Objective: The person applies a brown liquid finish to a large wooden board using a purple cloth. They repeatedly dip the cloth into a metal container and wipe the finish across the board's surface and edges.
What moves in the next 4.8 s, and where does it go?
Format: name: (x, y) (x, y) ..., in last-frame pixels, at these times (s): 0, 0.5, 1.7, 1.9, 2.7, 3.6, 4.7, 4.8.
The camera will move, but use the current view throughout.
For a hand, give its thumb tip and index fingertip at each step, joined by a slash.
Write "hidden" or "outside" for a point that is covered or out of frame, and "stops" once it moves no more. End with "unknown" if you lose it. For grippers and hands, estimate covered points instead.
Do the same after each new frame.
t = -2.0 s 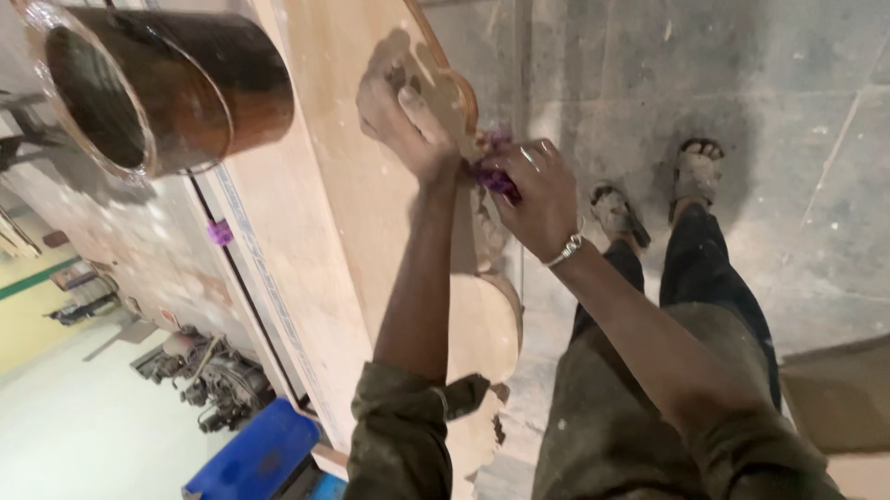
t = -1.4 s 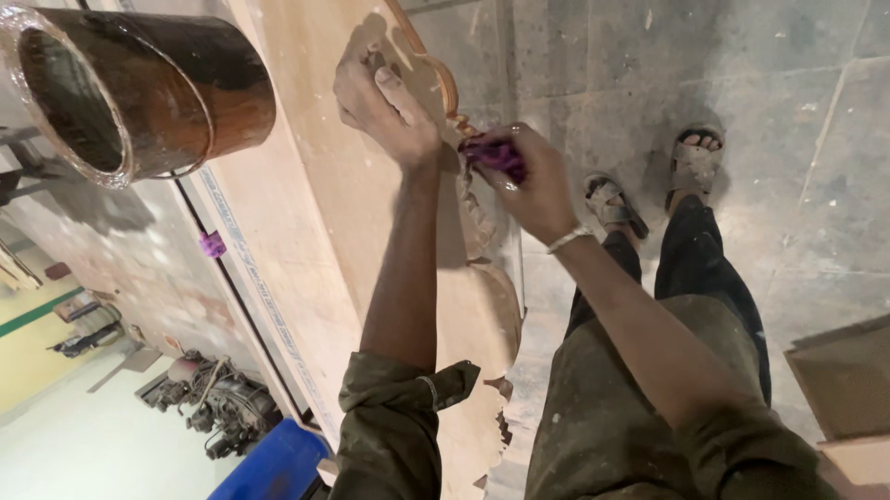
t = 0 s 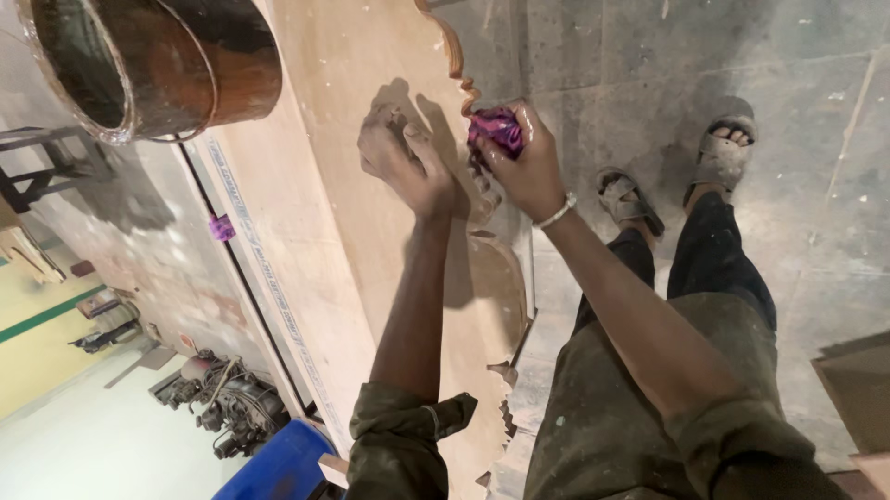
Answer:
purple striped cloth: (496, 132) (498, 167) (512, 142) (503, 179) (516, 146) (509, 189) (509, 227) (516, 212)
left hand: (411, 122)/(394, 103) (427, 138)/(410, 114) (425, 153)/(417, 129) (422, 153)/(415, 131) (418, 156)/(409, 135) (421, 154)/(413, 131) (432, 221)/(409, 201) (433, 225)/(411, 202)
right hand: (481, 139)/(487, 122) (498, 177)/(485, 146) (503, 149)/(496, 119) (495, 190)/(487, 159) (500, 160)/(500, 134) (507, 195)/(489, 179) (508, 228)/(511, 208) (514, 218)/(520, 199)

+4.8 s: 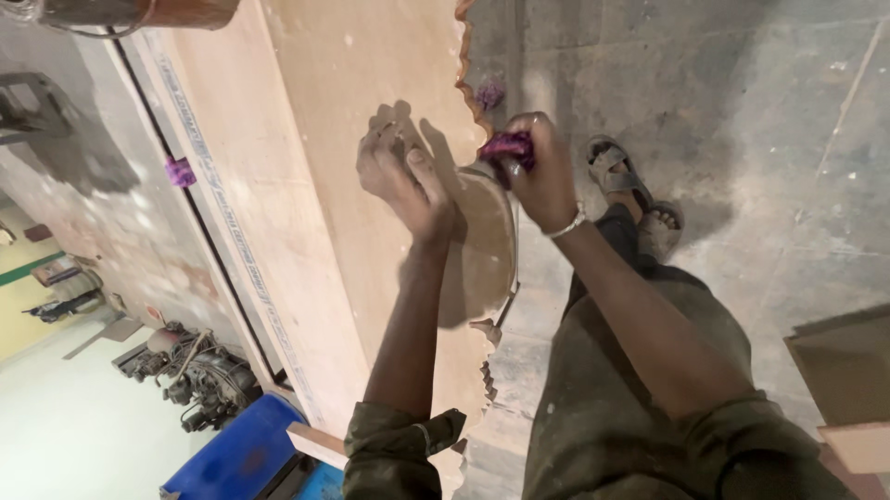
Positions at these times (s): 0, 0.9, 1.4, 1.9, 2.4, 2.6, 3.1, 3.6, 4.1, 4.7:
purple striped cloth: (509, 147) (493, 170) (488, 174) (480, 177) (478, 180) (477, 179) (530, 166) (509, 175) (499, 178) (513, 212)
left hand: (416, 154)/(392, 127) (417, 145)/(397, 114) (418, 151)/(395, 118) (416, 146)/(396, 112) (412, 149)/(398, 111) (410, 151)/(398, 110) (408, 155)/(401, 115) (411, 152)/(401, 113) (413, 145)/(392, 107) (426, 153)/(399, 124)
right hand: (506, 155)/(515, 131) (475, 172)/(486, 160) (466, 177)/(483, 165) (484, 179)/(475, 164) (480, 174)/(471, 164) (481, 175)/(473, 165) (532, 160)/(513, 150) (513, 173)/(503, 147) (520, 198)/(495, 171) (536, 234)/(514, 206)

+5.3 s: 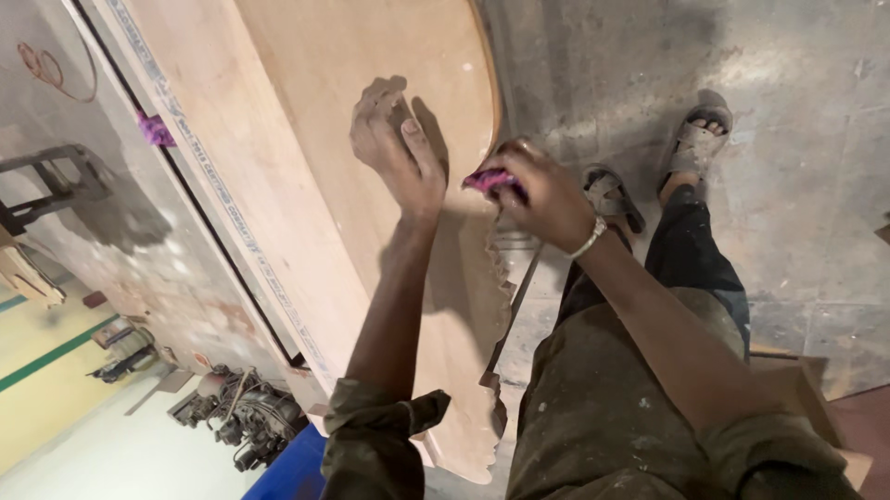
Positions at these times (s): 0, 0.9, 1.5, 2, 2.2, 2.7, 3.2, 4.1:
purple striped cloth: (494, 182) (482, 196) (487, 193) (468, 196) (552, 157) (512, 138) (395, 49) outside
left hand: (410, 119)/(399, 91) (408, 120)/(396, 88) (409, 125)/(399, 94) (406, 130)/(403, 97) (406, 136)/(404, 101) (417, 131)/(411, 97) (425, 128)/(412, 91) outside
right hand: (499, 189)/(490, 170) (489, 190)/(472, 182) (493, 196)/(474, 187) (479, 220)/(461, 205) (530, 173)/(528, 154) (528, 156)/(526, 118) unknown

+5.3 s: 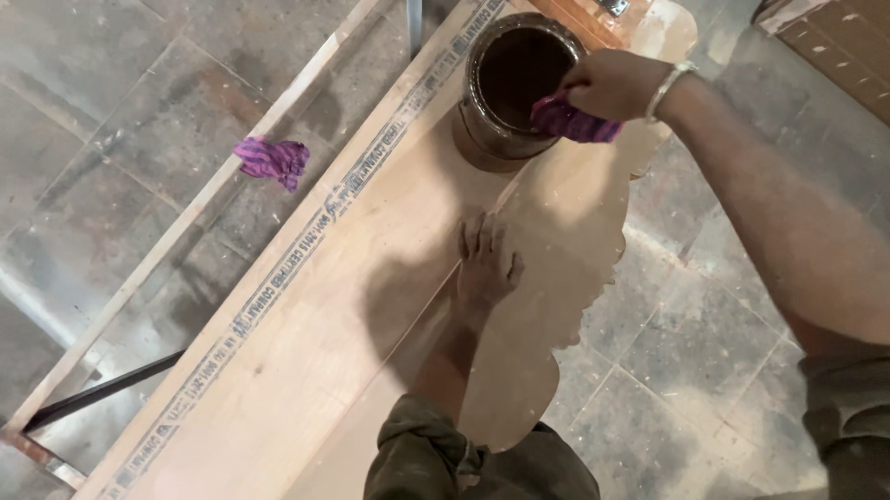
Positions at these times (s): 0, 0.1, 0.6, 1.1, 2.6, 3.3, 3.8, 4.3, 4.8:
purple striped cloth: (574, 119) (586, 134) (583, 296) outside (477, 495) outside outside outside outside
left hand: (516, 254)/(500, 225) (504, 259)/(490, 232) (437, 385)/(427, 370) (462, 455)/(464, 433) (460, 459)/(462, 435) (454, 451)/(460, 432) stops
right hand: (570, 99)/(561, 102) (582, 106)/(576, 110) (614, 284)/(613, 300) outside/(495, 479) (471, 487)/(484, 485) (457, 499)/(469, 496) outside outside/(471, 495) outside

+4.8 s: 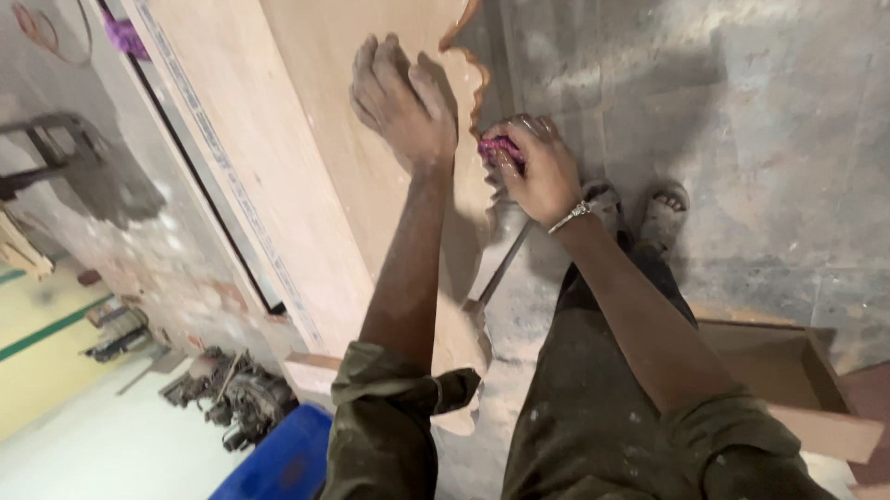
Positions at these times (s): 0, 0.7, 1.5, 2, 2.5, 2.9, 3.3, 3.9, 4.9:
purple striped cloth: (501, 150) (499, 176) (507, 177) (552, 187) (516, 205) (529, 207) (503, 226) (507, 228) (499, 257)
left hand: (415, 69)/(391, 39) (415, 68)/(390, 40) (452, 178)/(438, 147) (451, 182)/(436, 148) (452, 182)/(435, 149) (453, 182)/(437, 150) (451, 188)/(437, 154) (445, 192)/(434, 156) (441, 263)/(438, 229)
right hand: (498, 159)/(491, 142) (506, 178)/(494, 163) (502, 177)/(502, 167) (538, 166)/(535, 153) (512, 202)/(514, 187) (522, 209)/(529, 191) (505, 219)/(511, 206) (509, 242)/(517, 215) (501, 269)/(505, 248)

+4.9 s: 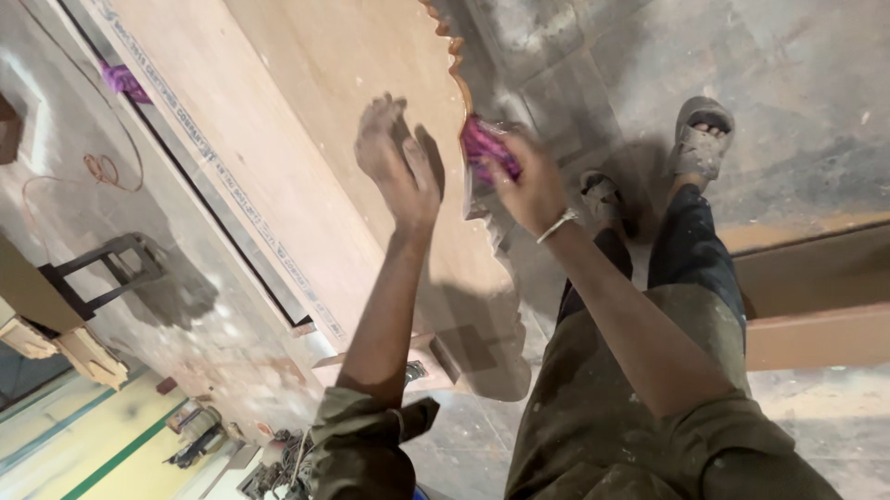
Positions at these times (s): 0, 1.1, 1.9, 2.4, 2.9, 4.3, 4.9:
purple striped cloth: (488, 149) (478, 213) (493, 204) (512, 230) (527, 218) (518, 252) (528, 249)
left hand: (409, 139)/(399, 107) (402, 171)/(387, 145) (410, 165)/(394, 142) (411, 165)/(393, 142) (412, 162)/(393, 138) (419, 198)/(406, 170) (453, 266)/(440, 238)
right hand: (495, 165)/(490, 134) (488, 214)/(471, 207) (499, 208)/(486, 191) (513, 234)/(495, 216) (507, 217)/(503, 196) (520, 257)/(512, 240) (517, 258)/(506, 236)

